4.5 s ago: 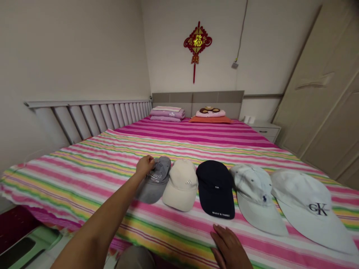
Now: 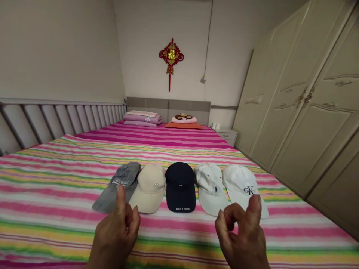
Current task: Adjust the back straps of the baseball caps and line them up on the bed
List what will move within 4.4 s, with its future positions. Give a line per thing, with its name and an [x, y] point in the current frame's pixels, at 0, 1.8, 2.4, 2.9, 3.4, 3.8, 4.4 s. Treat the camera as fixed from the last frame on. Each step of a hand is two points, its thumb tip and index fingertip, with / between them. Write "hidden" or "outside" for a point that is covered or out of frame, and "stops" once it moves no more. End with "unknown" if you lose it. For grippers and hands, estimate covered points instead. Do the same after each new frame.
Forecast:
white CK baseball cap: [244, 187] [237, 164] [214, 184] [219, 183] [197, 267] outside outside
right hand: [222, 213]/[253, 197] [242, 187]/[241, 182] [223, 204]/[228, 205] [224, 222]/[225, 214] [227, 227]/[223, 225] [198, 238]/[187, 229] [193, 248]/[200, 254]

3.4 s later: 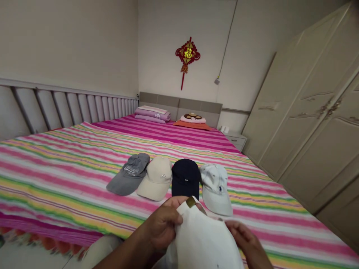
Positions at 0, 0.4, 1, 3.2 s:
white CK baseball cap: [205, 241] [205, 259] [201, 266] [18, 228]
left hand: [185, 224]/[198, 209] [188, 256]/[209, 231] [201, 230]/[198, 237] [82, 184]/[75, 193]
right hand: [231, 220]/[226, 219] [206, 220]/[195, 212] [200, 229]/[205, 235] [136, 189]/[133, 196]

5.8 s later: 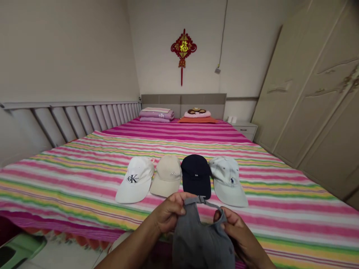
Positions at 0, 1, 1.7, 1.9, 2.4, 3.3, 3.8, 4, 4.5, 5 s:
gray Always baseball cap: [202, 239] [202, 260] [200, 263] [202, 265] [201, 266] [203, 263] [201, 260] [203, 259] [196, 250] [174, 249]
left hand: [187, 214]/[196, 200] [208, 227]/[203, 222] [208, 226]/[202, 221] [207, 223]/[203, 221] [208, 225]/[206, 225] [206, 221]/[203, 222] [202, 221]/[199, 220] [200, 225]/[198, 222] [186, 204]/[186, 208] [168, 198]/[168, 201]
right hand: [218, 223]/[218, 221] [213, 232]/[201, 214] [215, 231]/[203, 218] [216, 227]/[203, 219] [213, 225]/[210, 233] [212, 220]/[207, 223] [208, 224]/[204, 216] [204, 225]/[208, 234] [217, 211]/[218, 219] [189, 237]/[189, 233]

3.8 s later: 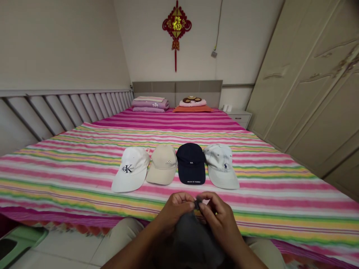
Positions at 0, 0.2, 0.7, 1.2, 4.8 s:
gray Always baseball cap: [194, 238] [196, 237] [189, 229] [169, 231] [127, 169]
left hand: [195, 204]/[193, 204] [194, 208]/[192, 206] [179, 190]/[179, 194] [162, 185]/[163, 188] [159, 213]/[161, 205]
right hand: [201, 206]/[197, 200] [197, 208]/[201, 215] [210, 195]/[211, 201] [183, 219]/[183, 215] [232, 181]/[235, 182]

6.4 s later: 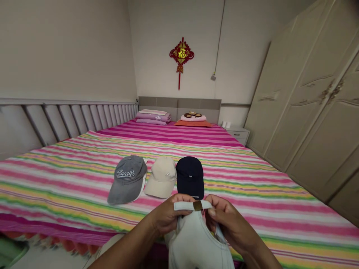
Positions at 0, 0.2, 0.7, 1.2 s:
pale blue Polo baseball cap: [199, 241] [198, 243] [194, 244] [186, 242]
left hand: [194, 213]/[197, 206] [194, 216]/[198, 211] [184, 200]/[184, 208] [182, 188]/[182, 197]
right hand: [209, 208]/[208, 213] [205, 204]/[208, 217] [212, 194]/[220, 207] [201, 223]/[199, 223]

